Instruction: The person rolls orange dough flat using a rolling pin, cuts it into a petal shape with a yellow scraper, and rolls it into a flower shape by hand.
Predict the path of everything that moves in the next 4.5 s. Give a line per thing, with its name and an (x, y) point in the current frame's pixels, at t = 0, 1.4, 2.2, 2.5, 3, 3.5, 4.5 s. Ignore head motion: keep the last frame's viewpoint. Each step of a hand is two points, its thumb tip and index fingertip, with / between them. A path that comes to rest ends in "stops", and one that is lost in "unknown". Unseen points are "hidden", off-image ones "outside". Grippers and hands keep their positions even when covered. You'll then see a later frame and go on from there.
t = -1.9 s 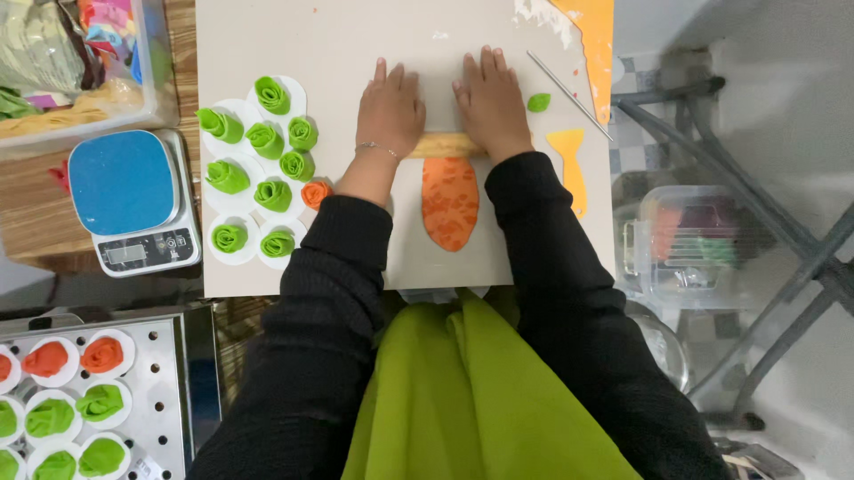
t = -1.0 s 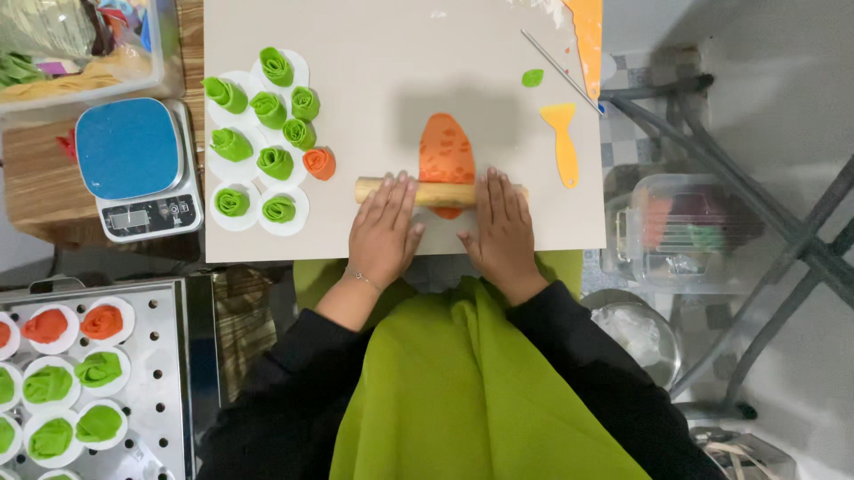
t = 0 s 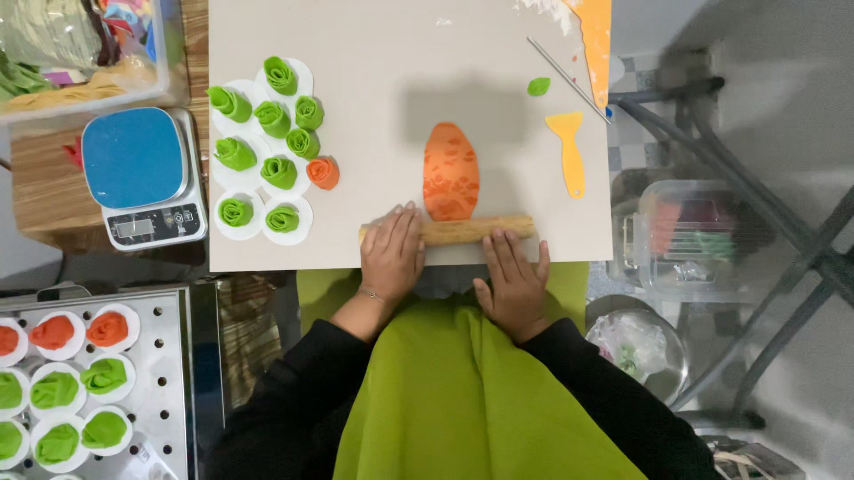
wooden rolling pin: (447, 232) (436, 137) (441, 161) (448, 194) (446, 231) (447, 228) (448, 138)
left hand: (421, 237)/(420, 212) (402, 58)/(393, 57) (431, 106)/(412, 90) (433, 178)/(412, 152) (432, 263)/(418, 215) (430, 259)/(420, 212) (414, 75)/(399, 46)
right hand: (472, 281)/(484, 239) (471, 80)/(483, 46) (466, 131)/(486, 113) (467, 207)/(493, 166) (469, 281)/(495, 234) (465, 274)/(494, 233) (486, 96)/(501, 64)

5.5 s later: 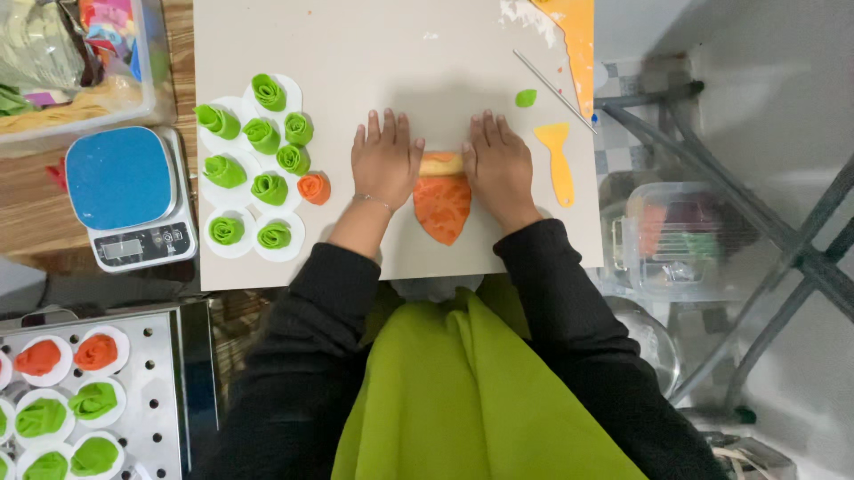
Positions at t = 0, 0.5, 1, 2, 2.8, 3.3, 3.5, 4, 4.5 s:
wooden rolling pin: (438, 164) (439, 197) (440, 220) (440, 186) (440, 149) (435, 133) (435, 127) (441, 118) (438, 108)
flat orange dough: (442, 195) (442, 210) (444, 223) (443, 203) (441, 192) (441, 180) stops
left hand: (420, 137)/(402, 118) (423, 211)/(404, 172) (419, 263)/(409, 218) (421, 190)/(404, 156) (414, 118)/(399, 92) (408, 94)/(401, 61) (412, 84)/(405, 63) (409, 135)/(407, 116) (385, 123)/(389, 99)
right hand: (467, 144)/(475, 120) (466, 216)/(481, 176) (469, 266)/(482, 223) (477, 188)/(482, 161) (483, 113)/(484, 87) (451, 139)/(468, 128) (456, 127)/(462, 114) (463, 109)/(469, 91) (464, 120)/(466, 95)

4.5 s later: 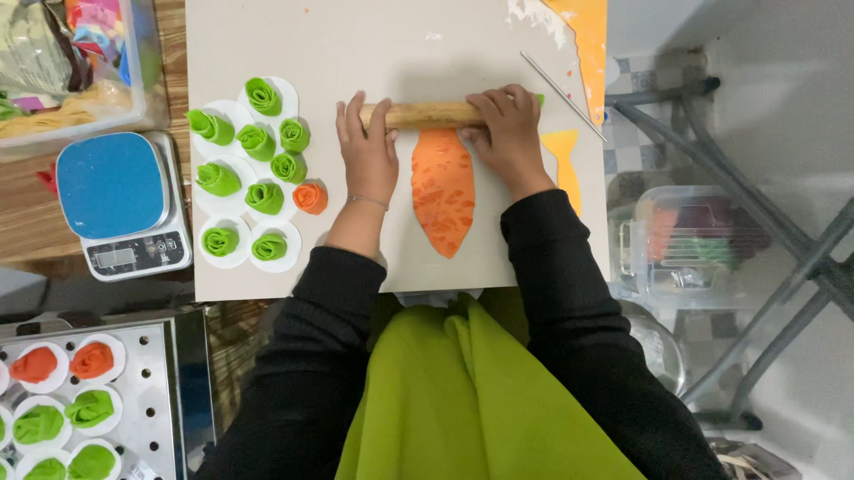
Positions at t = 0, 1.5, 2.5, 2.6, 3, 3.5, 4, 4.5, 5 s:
wooden rolling pin: (440, 115) (448, 223) (449, 245) (452, 244) (470, 148) (478, 101) (483, 106) stops
left hand: (385, 129)/(389, 104) (404, 228)/(403, 205) (405, 253)/(407, 242) (408, 254)/(407, 237) (427, 265)/(432, 233) (430, 272)/(442, 243) (423, 258)/(410, 214) (417, 246)/(393, 207) (440, 209)/(433, 206)
right hand: (468, 127)/(470, 101) (490, 228)/(489, 208) (495, 254)/(488, 239) (500, 252)/(483, 231) (504, 192)/(516, 174) (498, 154)/(517, 132) (440, 185)/(409, 200) (412, 191)/(419, 195) (427, 183)/(417, 177)

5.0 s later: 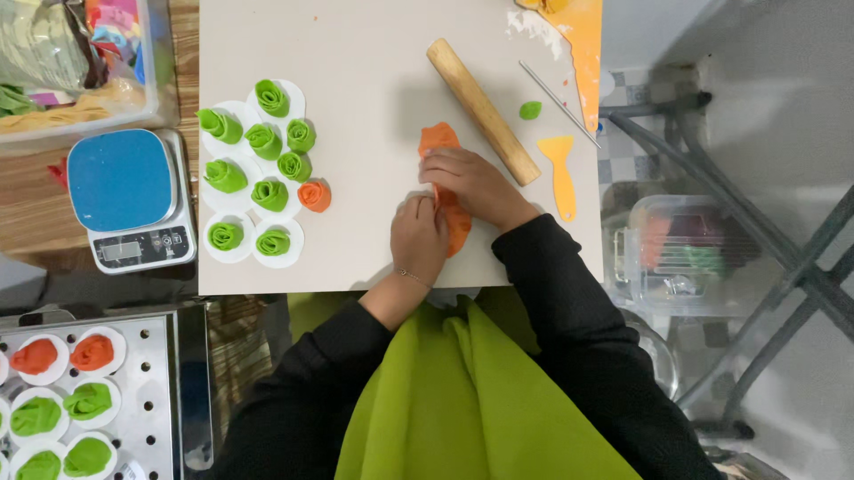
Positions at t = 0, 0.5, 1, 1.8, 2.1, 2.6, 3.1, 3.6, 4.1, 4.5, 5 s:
flat orange dough: (446, 189) (452, 189) (476, 192) (442, 221) stops
yellow plastic scraper: (560, 173) (560, 173) (560, 173) (560, 173) (560, 173) (560, 173) (560, 173) (560, 173) (563, 175) (571, 176) (585, 220)
left hand: (441, 209)/(434, 207) (442, 206)/(433, 209) (466, 224)/(461, 213) (412, 207)/(407, 202) (396, 208)/(389, 197) (439, 239)/(434, 203) (436, 234)/(435, 197) (437, 234)/(435, 197) (415, 243)/(403, 205) stops
right hand: (429, 183)/(420, 177) (446, 163)/(445, 172) (488, 180)/(485, 186) (470, 198)/(468, 188) (483, 204)/(488, 190) (445, 236)/(453, 197) (435, 232)/(439, 196) (443, 234)/(446, 194) (551, 201)/(577, 193) (567, 204)/(583, 207) (602, 220)/(601, 220)

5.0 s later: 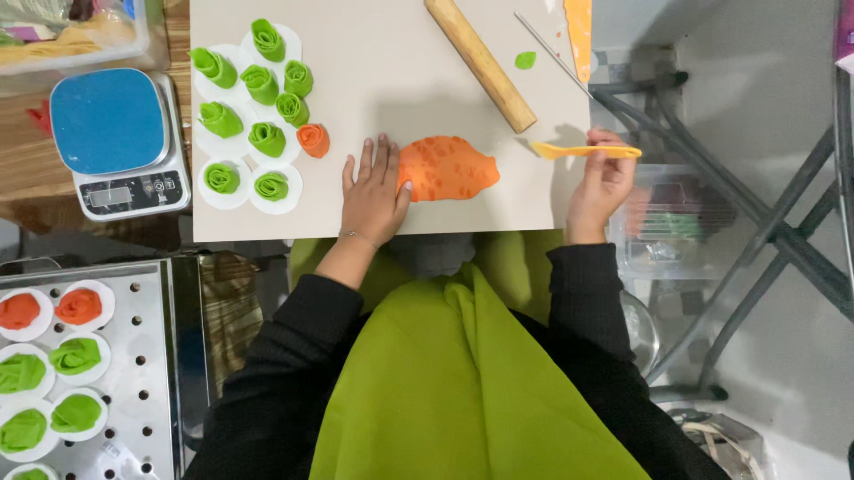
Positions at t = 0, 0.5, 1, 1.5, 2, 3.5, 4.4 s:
yellow plastic scraper: (582, 151) (470, 145) (480, 146) (534, 145) (419, 142) (479, 111) (439, 135)
left hand: (411, 182)/(396, 148) (408, 185)/(393, 145) (407, 185)/(393, 145) (400, 187)/(380, 144) (413, 195)/(371, 138) (416, 188)/(384, 140) (417, 191)/(389, 143)
right hand: (600, 145)/(598, 148) (468, 138)/(471, 134) (483, 138)/(484, 137) (540, 140)/(547, 129) (411, 139)/(419, 133) (488, 101)/(482, 88) (443, 124)/(442, 115)

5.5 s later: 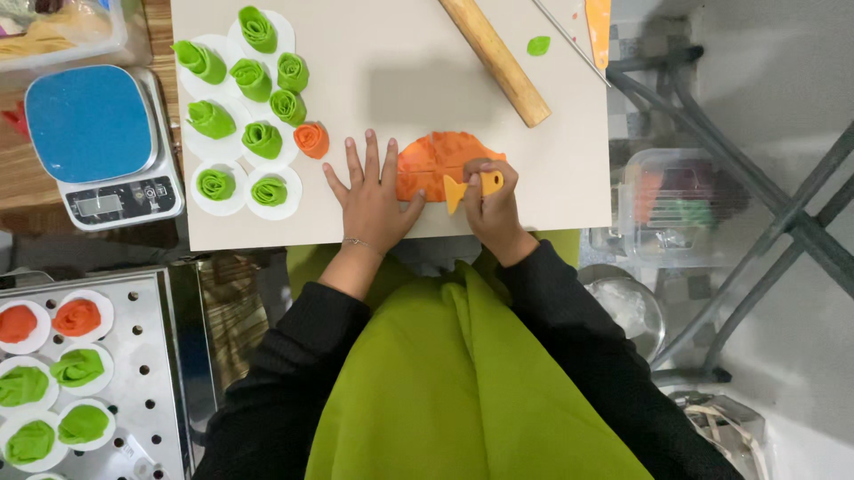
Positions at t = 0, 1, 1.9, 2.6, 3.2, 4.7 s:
yellow plastic scraper: (470, 188) (474, 219) (573, 129) stops
left hand: (422, 194)/(393, 143) (422, 193)/(394, 143) (415, 186)/(393, 144) (414, 184)/(381, 145) (416, 183)/(383, 144) (446, 161)/(445, 155)
right hand: (476, 175)/(480, 170) (476, 205)/(480, 201) (586, 133)/(609, 138) (454, 138)/(455, 126) (448, 145)/(455, 137) (475, 155)/(476, 151)

